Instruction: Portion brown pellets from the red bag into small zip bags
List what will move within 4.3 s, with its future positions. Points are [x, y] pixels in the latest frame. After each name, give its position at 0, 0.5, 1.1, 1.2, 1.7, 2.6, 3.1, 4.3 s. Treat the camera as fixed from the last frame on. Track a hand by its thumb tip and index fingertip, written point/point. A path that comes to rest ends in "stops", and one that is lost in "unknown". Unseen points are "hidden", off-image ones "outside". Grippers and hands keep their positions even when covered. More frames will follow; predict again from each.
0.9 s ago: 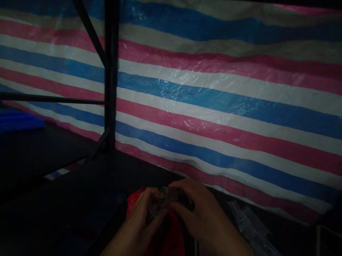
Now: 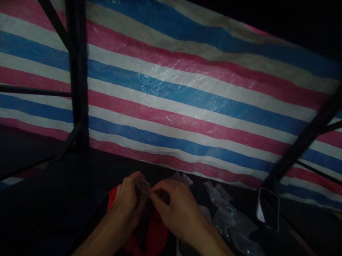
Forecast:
small clear zip bag: [142, 189] [95, 229] [148, 196] [147, 197] [134, 199] [159, 213] [144, 212] [200, 230]
small clear scoop cup: [147, 198] [142, 208] [154, 185] [152, 187] hidden hidden hidden [149, 217]
left hand: [143, 193]/[141, 177] [112, 221]/[104, 209] [152, 195]/[153, 185] [152, 195]/[153, 187] [138, 200]/[133, 184] [144, 211]/[147, 204] [138, 213]/[139, 205] [179, 232]/[191, 231]
right hand: [150, 195]/[144, 199] [141, 218]/[142, 212] [156, 191]/[142, 187] [157, 190]/[141, 185] [142, 205]/[138, 200] [157, 186]/[155, 176] [146, 193]/[143, 184] [236, 225]/[230, 221]

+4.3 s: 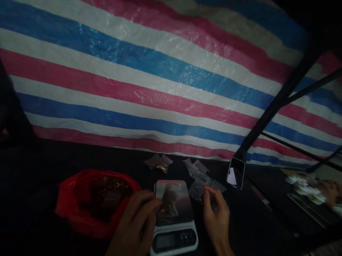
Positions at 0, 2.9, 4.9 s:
small clear scoop cup: [111, 201] [129, 182] [116, 202]
right hand: [206, 190]/[203, 189] [136, 182]/[118, 163] [176, 191]/[181, 180]

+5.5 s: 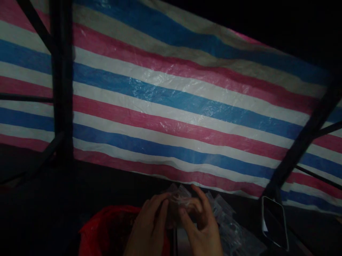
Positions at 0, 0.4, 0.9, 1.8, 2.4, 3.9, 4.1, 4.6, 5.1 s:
small clear zip bag: [181, 208] [160, 192] [152, 195] [156, 196] [153, 192] [154, 199] [160, 193] stops
left hand: [167, 204]/[175, 200] [155, 181]/[159, 183] [149, 182]/[150, 186] [151, 184]/[154, 185] [149, 183]/[150, 185] [157, 186]/[156, 190] [153, 189]/[148, 179] [143, 183]/[142, 175] [169, 192]/[169, 190]
right hand: [180, 206]/[185, 189] [164, 180]/[163, 184] [159, 181]/[154, 184] [158, 183]/[153, 185] [160, 180]/[157, 182] [156, 187]/[153, 189] [162, 180]/[157, 183] [215, 186]/[213, 185] [189, 200]/[176, 189]

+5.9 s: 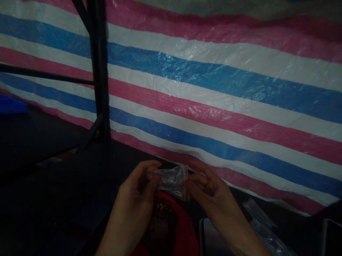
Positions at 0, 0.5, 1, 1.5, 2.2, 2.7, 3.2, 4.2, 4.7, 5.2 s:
small clear zip bag: [172, 181] [178, 190] [175, 191] [170, 203] [159, 215] [152, 224] [162, 204] [160, 204] [154, 195] [175, 195]
small clear scoop cup: [159, 230] hidden hidden hidden hidden hidden hidden hidden [172, 209] hidden
left hand: [162, 173]/[160, 167] [167, 205]/[178, 174] [169, 204]/[180, 181] [170, 212]/[180, 184] unknown
right hand: [182, 183]/[184, 164] [176, 191]/[180, 170] [175, 189]/[176, 175] [170, 196]/[173, 195] [172, 225]/[162, 218] [181, 203]/[174, 197] [175, 207]/[166, 202] [183, 206]/[172, 199] [174, 220]/[159, 218] [187, 201]/[175, 185]

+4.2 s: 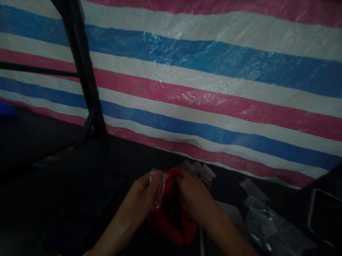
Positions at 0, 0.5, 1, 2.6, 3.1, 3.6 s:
small clear zip bag: [158, 188] [152, 180] [172, 179] [151, 189] [149, 183] [147, 177]
small clear scoop cup: hidden [172, 192] hidden hidden hidden [178, 179]
left hand: [166, 169]/[164, 184] [160, 169]/[159, 176] [164, 182]/[169, 171] [161, 176]/[162, 186] unknown
right hand: [182, 189]/[172, 184] [174, 201]/[159, 200] [184, 183]/[171, 170] [182, 193]/[171, 184] [177, 203]/[165, 193] [177, 190]/[169, 179]

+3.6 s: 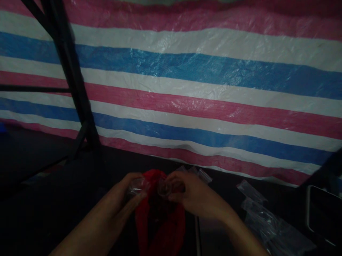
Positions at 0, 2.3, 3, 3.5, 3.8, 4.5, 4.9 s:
small clear zip bag: [138, 188] [126, 236] [159, 199] [156, 200] [153, 202] [138, 214] [134, 214]
small clear scoop cup: [170, 188] [164, 207] [168, 190] [165, 190] stops
left hand: [149, 190]/[149, 183] [154, 219]/[140, 221] [168, 195]/[167, 191] [165, 194]/[164, 188] [164, 195]/[162, 189] [149, 211]/[145, 208] [148, 206]/[141, 207]
right hand: [170, 199]/[162, 188] [170, 218]/[157, 210] [174, 192]/[159, 186] [169, 192]/[158, 182] [166, 193]/[154, 185] [167, 213]/[157, 207] [171, 200]/[159, 190]

